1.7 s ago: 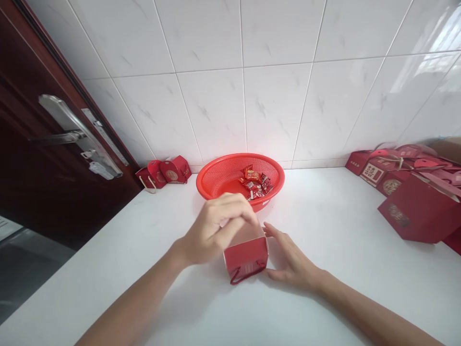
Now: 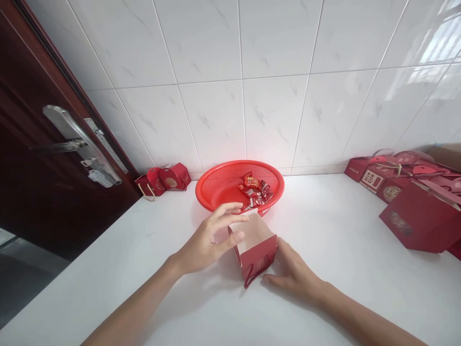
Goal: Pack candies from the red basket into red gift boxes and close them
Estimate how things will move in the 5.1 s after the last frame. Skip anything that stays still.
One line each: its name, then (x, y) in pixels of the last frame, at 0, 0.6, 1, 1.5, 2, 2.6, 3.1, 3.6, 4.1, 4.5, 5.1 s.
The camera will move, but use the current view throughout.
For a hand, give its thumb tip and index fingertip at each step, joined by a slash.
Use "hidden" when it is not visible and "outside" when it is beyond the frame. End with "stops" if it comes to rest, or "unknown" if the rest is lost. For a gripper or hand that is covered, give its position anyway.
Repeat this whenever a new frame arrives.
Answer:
yellow wrapped candy: hidden hidden hidden hidden (249, 184) (249, 184) (249, 184) (249, 184) (247, 178) (238, 180) (248, 184)
left hand: (243, 232)/(249, 223) (250, 207)/(266, 208) (250, 186)/(249, 183) (254, 194)/(250, 192) (248, 190)/(247, 188) (247, 191)/(245, 188) (246, 191)/(244, 189) (247, 191)/(245, 189) (244, 186)/(241, 184) (239, 186)/(234, 185) (245, 194)/(247, 185)
right hand: (266, 276)/(259, 237) (271, 283)/(259, 240) (272, 284)/(258, 240) (272, 284)/(258, 242) (270, 283)/(258, 238) (270, 281)/(258, 236) (271, 281)/(259, 236) (266, 276)/(259, 237) (263, 272)/(262, 233) (259, 267)/(259, 232) (260, 264)/(259, 231)

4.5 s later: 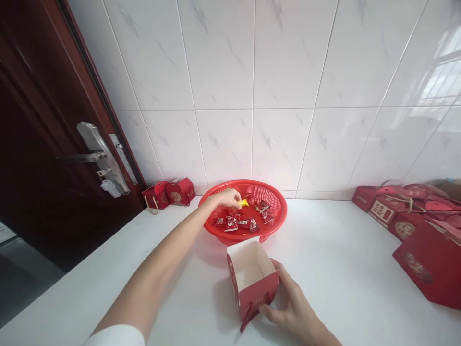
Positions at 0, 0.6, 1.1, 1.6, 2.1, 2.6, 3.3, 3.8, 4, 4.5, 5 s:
yellow wrapped candy: (243, 203) (253, 209) (246, 227) (238, 233) stops
left hand: (243, 207)/(238, 205) (249, 217)/(252, 207) (240, 227)/(247, 225) unknown

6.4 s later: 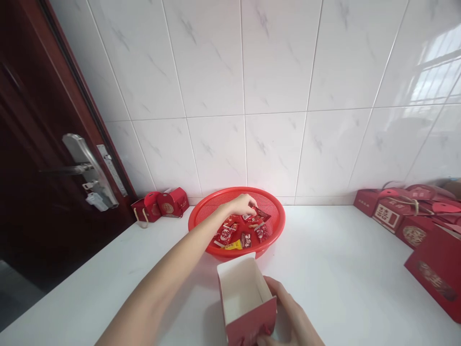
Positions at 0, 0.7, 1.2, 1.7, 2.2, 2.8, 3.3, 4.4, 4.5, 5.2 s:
red candy with round white emblem: (261, 213) (258, 223) (257, 233) (251, 223) (246, 216) (251, 210) (250, 211) (248, 213) stops
left hand: (257, 216)/(255, 215) (252, 220)/(254, 221) (250, 224)/(255, 230) (244, 216)/(250, 218) (237, 205)/(239, 200) (236, 208)/(239, 202) (234, 208)/(240, 205) (240, 211)/(245, 211) (240, 211)/(246, 212) (242, 214)/(246, 216)
right hand: (259, 342)/(257, 279) (279, 316)/(266, 272) (268, 234)/(269, 231) (248, 232)/(259, 234) (238, 222)/(246, 223) (242, 214)/(251, 218) (242, 217)/(249, 217) (242, 214)/(246, 216) (243, 213)/(246, 215) (241, 213)/(248, 225)

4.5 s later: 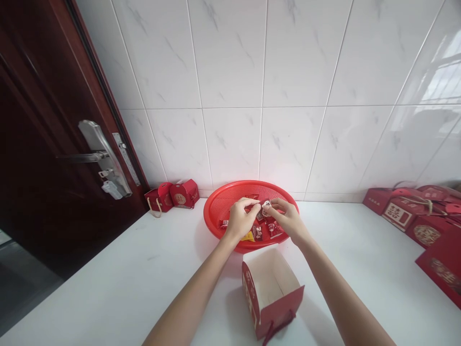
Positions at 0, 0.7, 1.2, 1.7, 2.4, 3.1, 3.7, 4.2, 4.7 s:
red candy with round white emblem: (267, 207) (266, 208) (270, 203) (270, 203) (272, 201) (271, 204) (276, 202) (271, 207) hidden
left hand: (258, 204)/(263, 204) (259, 206)/(264, 208) (258, 199)/(263, 206) (258, 202)/(260, 200) (251, 204)/(258, 197) (254, 208)/(257, 193) (256, 206)/(256, 211) (250, 207)/(252, 208) (253, 209)/(250, 211)
right hand: (263, 205)/(264, 208) (262, 205)/(266, 217) (271, 198)/(279, 206) (271, 200)/(279, 205) (270, 200)/(275, 203) (268, 201)/(275, 204) (273, 199)/(279, 203) (267, 202)/(270, 207) (260, 208)/(267, 209)

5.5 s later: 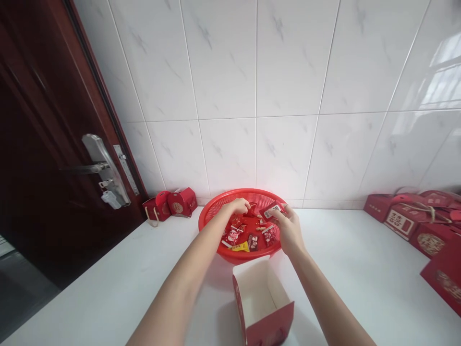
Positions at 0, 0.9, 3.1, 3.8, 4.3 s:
red and gold wrapped candy: (250, 206) (249, 190) (256, 240) stops
bright red candy packet: hidden (249, 217) hidden (264, 202) (265, 208)

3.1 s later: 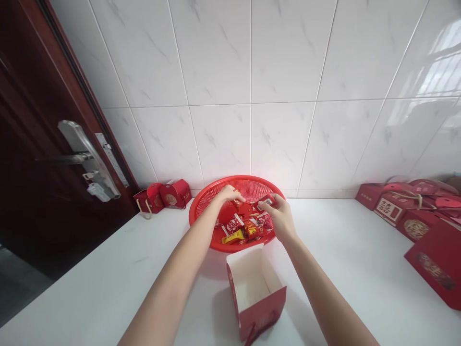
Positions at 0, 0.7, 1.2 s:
right hand: (258, 200)/(264, 202) (264, 195)/(266, 195) (267, 193)/(269, 193)

